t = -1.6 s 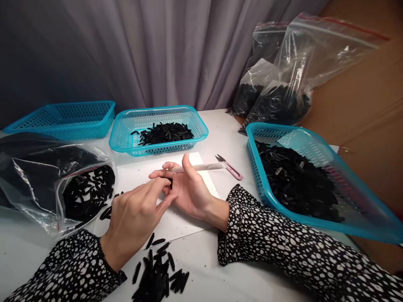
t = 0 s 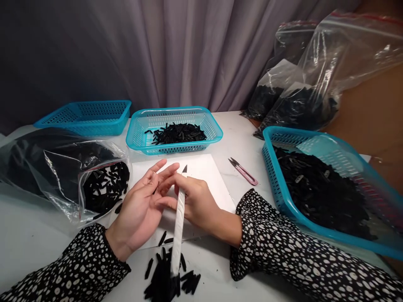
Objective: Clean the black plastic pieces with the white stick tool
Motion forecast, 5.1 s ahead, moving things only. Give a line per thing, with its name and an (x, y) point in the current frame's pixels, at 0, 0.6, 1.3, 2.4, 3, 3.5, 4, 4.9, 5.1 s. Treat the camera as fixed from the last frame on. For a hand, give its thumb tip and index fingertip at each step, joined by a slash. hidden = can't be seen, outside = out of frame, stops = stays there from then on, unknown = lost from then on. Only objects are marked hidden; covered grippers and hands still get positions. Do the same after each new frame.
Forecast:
white stick tool with blade tip: (179, 222) (192, 213) (202, 212) (207, 187) (208, 204) (210, 204) (213, 204) (216, 189) (217, 183)
small black plastic piece: hidden hidden hidden (167, 174) (169, 176) (171, 176) (171, 176) (172, 183) (172, 182)
left hand: (159, 173)/(166, 161) (167, 175)/(169, 174) (138, 193)/(141, 185) (170, 172)/(171, 164) (168, 173)/(170, 166) (169, 172)/(169, 165) (168, 172)/(167, 167) (174, 180)/(172, 177) (174, 180)/(170, 175)
right hand: (156, 197)/(162, 195) (169, 183)/(170, 186) (175, 178)/(172, 177) (179, 167)/(180, 176) (172, 178)/(173, 180) (173, 176)/(172, 179) (173, 176)/(171, 175) (173, 177)/(183, 188) (176, 175)/(185, 188)

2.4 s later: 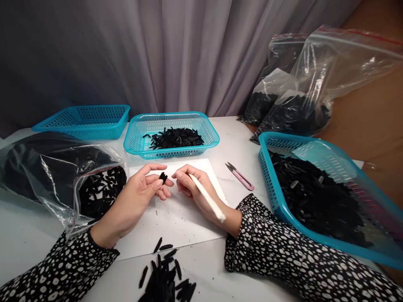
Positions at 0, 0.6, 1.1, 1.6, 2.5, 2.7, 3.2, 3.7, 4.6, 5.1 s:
white stick tool with blade tip: (204, 193) (205, 210) (207, 210) (209, 210) (212, 195) (213, 189) (213, 187) (213, 231) (209, 196) (214, 199)
small black plastic piece: (164, 180) (167, 182) (168, 181) (168, 182) (169, 188) (169, 188) (170, 187) (158, 214) hidden hidden
small black plastic piece: (161, 176) (163, 175) (162, 175) (161, 175) (165, 183) (165, 182) (164, 179) (155, 173) (168, 186) (167, 188)
left hand: (167, 178)/(168, 169) (165, 178)/(168, 172) (166, 178)/(167, 170) (165, 177)/(164, 172) (171, 186)/(169, 182) (171, 186)/(168, 181) (169, 183)/(168, 178) (159, 176)/(160, 171) (150, 199)/(153, 188) (124, 211)/(136, 199)
right hand: (176, 172)/(177, 181) (170, 183)/(171, 186) (171, 181)/(170, 184) (171, 182)/(168, 180) (170, 182)/(180, 193) (172, 181)/(182, 194) (173, 180)/(181, 194) (160, 219)/(166, 221) (171, 180)/(170, 190) (170, 184)/(164, 188)

